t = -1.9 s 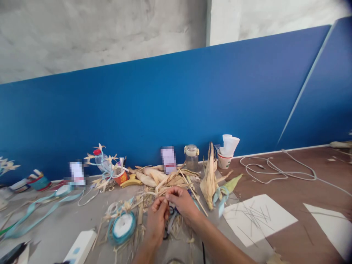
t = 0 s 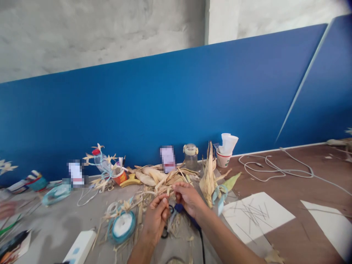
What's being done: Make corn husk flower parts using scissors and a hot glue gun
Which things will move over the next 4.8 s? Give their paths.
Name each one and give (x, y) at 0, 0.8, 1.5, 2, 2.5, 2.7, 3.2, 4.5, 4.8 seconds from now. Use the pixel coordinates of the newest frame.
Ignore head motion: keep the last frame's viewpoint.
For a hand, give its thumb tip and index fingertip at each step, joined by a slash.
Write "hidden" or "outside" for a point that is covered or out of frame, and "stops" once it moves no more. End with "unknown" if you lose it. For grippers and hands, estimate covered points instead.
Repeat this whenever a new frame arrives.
small corn husk flower piece: (168, 192) (163, 191) (161, 191) (161, 190) (161, 191) (162, 191) (169, 197) (159, 191) (159, 190)
left hand: (168, 198)/(168, 197) (163, 196)/(162, 194) (162, 196)/(161, 195) (161, 195)/(161, 195) (161, 195)/(161, 195) (162, 196)/(162, 195) (169, 199)/(170, 199) (159, 194)/(158, 195) (159, 195)/(159, 195)
right hand: (172, 187)/(176, 189) (169, 200)/(166, 189) (175, 216)/(163, 209) (179, 231)/(173, 235) (175, 239)/(169, 245) (171, 224)/(165, 224) (173, 195)/(167, 178) (176, 228)/(166, 222) (171, 244)/(168, 242)

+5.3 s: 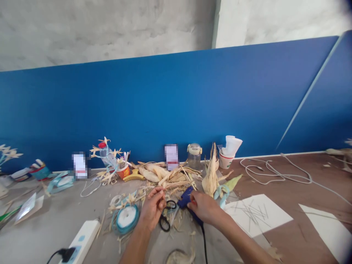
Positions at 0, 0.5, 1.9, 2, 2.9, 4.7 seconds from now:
blue hot glue gun: (188, 199) (186, 200) (182, 190) (182, 190) hidden (180, 198)
right hand: (190, 206)/(190, 203) (193, 211)/(192, 204) (178, 201)/(178, 196) (178, 201)/(178, 196) unknown

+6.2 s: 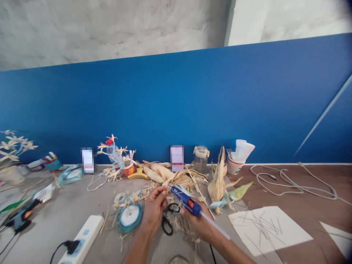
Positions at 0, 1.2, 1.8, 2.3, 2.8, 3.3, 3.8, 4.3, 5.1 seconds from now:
blue hot glue gun: (187, 201) (189, 197) (190, 209) (191, 213) stops
coil of gray wire: (180, 260) (180, 260) (180, 260) (180, 260) (180, 260) (180, 260) outside (172, 263) (172, 263)
right hand: (181, 208)/(186, 212) (196, 205)/(191, 197) (200, 218)/(196, 209) outside outside (188, 231)/(181, 234) outside (183, 242)/(182, 240) (181, 236)/(175, 227)

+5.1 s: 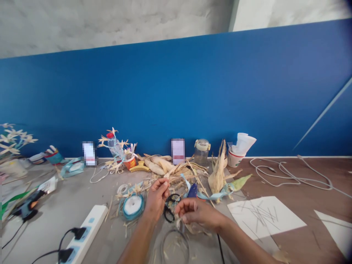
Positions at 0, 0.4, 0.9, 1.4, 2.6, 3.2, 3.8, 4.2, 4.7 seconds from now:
coil of gray wire: (175, 248) (175, 248) (175, 248) (175, 248) (175, 248) (166, 234) (165, 233) (185, 246) (185, 244)
right hand: (182, 223)/(177, 215) (179, 209)/(178, 210) (182, 197)/(184, 204) (178, 216)/(178, 222) unknown

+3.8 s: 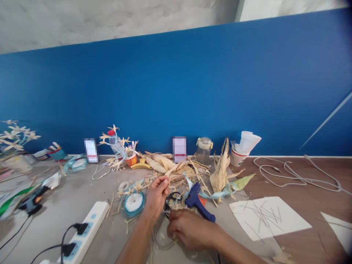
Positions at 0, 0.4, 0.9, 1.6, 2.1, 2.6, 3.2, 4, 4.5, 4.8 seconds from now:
small corn husk flower piece: (168, 174) (167, 173) (167, 174) (167, 174) (169, 175) (174, 182) (176, 180) (173, 179) (176, 180) (177, 181)
coil of gray wire: (166, 231) (186, 245) stops
left hand: (169, 180)/(167, 179) (168, 179)/(167, 178) (168, 180)/(167, 179) (168, 180)/(167, 179) (170, 181)/(169, 179) (173, 183)/(172, 181) (176, 185)/(174, 183) (173, 183)/(172, 181) (177, 187)/(175, 183) (178, 187)/(176, 185)
right hand: (177, 235)/(171, 238) (180, 220)/(173, 224) (169, 222)/(170, 225) (169, 222)/(169, 223) (182, 195)/(179, 194) (181, 194)/(177, 195) (180, 190)/(181, 192) (183, 189)/(184, 192) (183, 190)/(180, 193) (184, 190)/(180, 192)

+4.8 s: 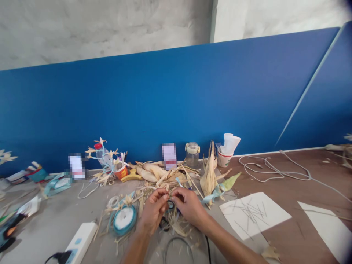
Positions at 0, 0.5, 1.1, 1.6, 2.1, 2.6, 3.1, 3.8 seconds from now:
small corn husk flower piece: (167, 189) (167, 191) (168, 192) (168, 193) (166, 191) (167, 192) (166, 192) (169, 196)
left hand: (168, 195)/(167, 193) (168, 194)/(166, 197) (172, 197)/(167, 202) (172, 198)/(168, 201) (170, 195)/(166, 199) (170, 197)/(168, 199) (170, 196)/(169, 200) (173, 198)/(170, 204)
right hand: (174, 198)/(171, 200) (175, 198)/(171, 202) (175, 200)/(173, 204) (175, 199)/(174, 205) (175, 198)/(173, 201) (169, 200)/(176, 205) (168, 199)/(173, 208) (174, 196)/(172, 202)

